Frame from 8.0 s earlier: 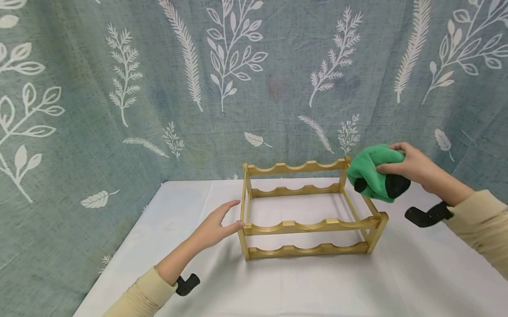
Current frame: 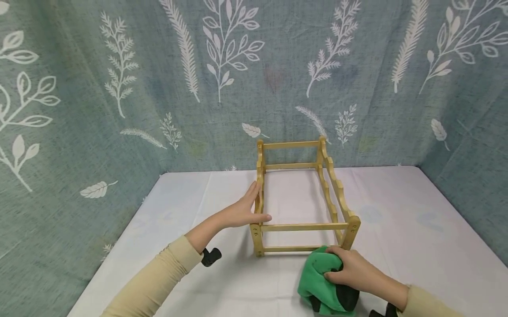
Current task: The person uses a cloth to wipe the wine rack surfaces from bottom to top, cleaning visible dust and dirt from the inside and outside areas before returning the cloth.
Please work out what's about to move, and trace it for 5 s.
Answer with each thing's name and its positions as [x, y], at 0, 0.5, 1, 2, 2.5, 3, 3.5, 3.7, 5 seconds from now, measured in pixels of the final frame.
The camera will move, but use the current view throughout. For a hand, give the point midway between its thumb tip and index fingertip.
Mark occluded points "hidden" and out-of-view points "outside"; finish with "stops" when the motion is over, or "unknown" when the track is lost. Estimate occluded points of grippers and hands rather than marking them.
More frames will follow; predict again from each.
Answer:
green and black cloth: [327, 282] [276, 273] [336, 279] [356, 273] [361, 258] [321, 253] [266, 252] [279, 252] [263, 256]
right hand: [311, 263] [264, 256] [325, 262] [344, 253] [347, 238] [310, 231] [256, 232] [269, 233] [255, 241]

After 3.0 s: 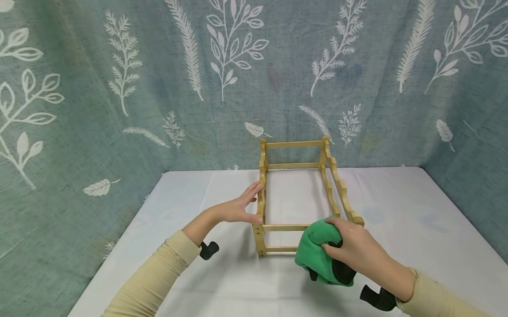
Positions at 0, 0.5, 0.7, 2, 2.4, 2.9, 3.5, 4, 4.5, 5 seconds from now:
wooden wine rack: [304, 198] [304, 198] [304, 198] [304, 198] [304, 198] [304, 198] [304, 198] [304, 198] [309, 200] [312, 210]
green and black cloth: [325, 254] [269, 252] [282, 253] [265, 256] [272, 281] [265, 263] [269, 281] [317, 235] [373, 196] [384, 180]
right hand: [313, 232] [259, 232] [272, 233] [258, 240] [260, 265] [255, 243] [258, 264] [306, 213] [367, 174] [379, 158]

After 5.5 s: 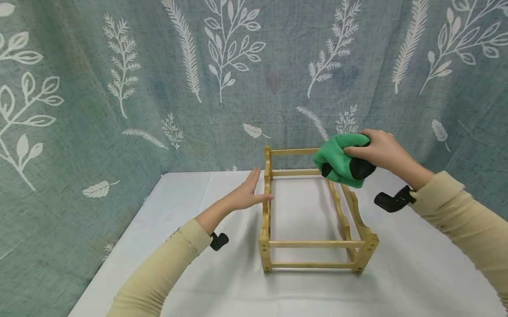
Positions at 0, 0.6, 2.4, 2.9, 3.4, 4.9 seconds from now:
green and black cloth: [344, 159] [292, 172] [295, 184] [313, 183] [280, 176] [320, 157]
right hand: [338, 142] [285, 161] [290, 171] [308, 171] [272, 165] [311, 145]

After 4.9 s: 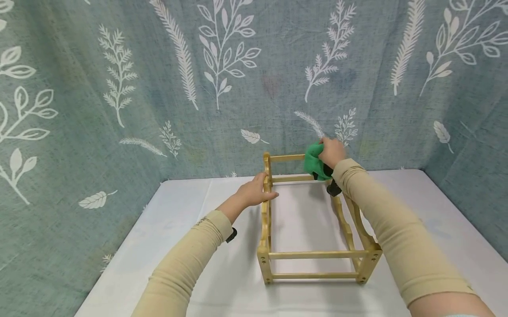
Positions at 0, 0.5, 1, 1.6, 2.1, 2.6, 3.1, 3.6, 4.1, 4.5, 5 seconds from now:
wooden wine rack: [310, 218] [310, 218] [310, 218] [310, 218] [310, 218] [310, 218] [310, 218] [310, 218] [310, 217] [308, 217] [300, 216]
green and black cloth: [318, 162] [286, 163] [292, 164] [292, 163] [304, 165] [314, 145] [361, 146] [374, 187] [371, 195] [381, 189] [397, 180]
left hand: [263, 183] [264, 182] [263, 182] [263, 182] [263, 182] [263, 182] [262, 181] [279, 239] [291, 254] [280, 249] [249, 232]
right hand: [309, 150] [283, 151] [290, 157] [290, 156] [301, 158] [317, 139] [360, 132] [372, 173] [369, 182] [379, 176] [394, 167]

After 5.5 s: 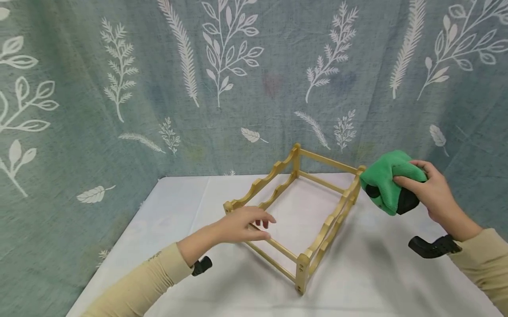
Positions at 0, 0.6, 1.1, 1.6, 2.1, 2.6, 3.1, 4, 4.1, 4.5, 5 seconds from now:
wooden wine rack: [294, 213] [294, 213] [297, 206] [293, 189] stops
green and black cloth: [392, 182] [390, 184] [411, 186] [416, 200] [407, 211] [366, 251] [294, 248] [260, 243] [268, 244] [296, 246] [338, 248]
left hand: [263, 232] [304, 253] [271, 242] [239, 208] [236, 198] [232, 179] stops
right hand: [389, 169] [387, 171] [408, 172] [415, 186] [401, 197] [354, 231] [282, 233] [251, 230] [258, 230] [285, 232] [328, 233]

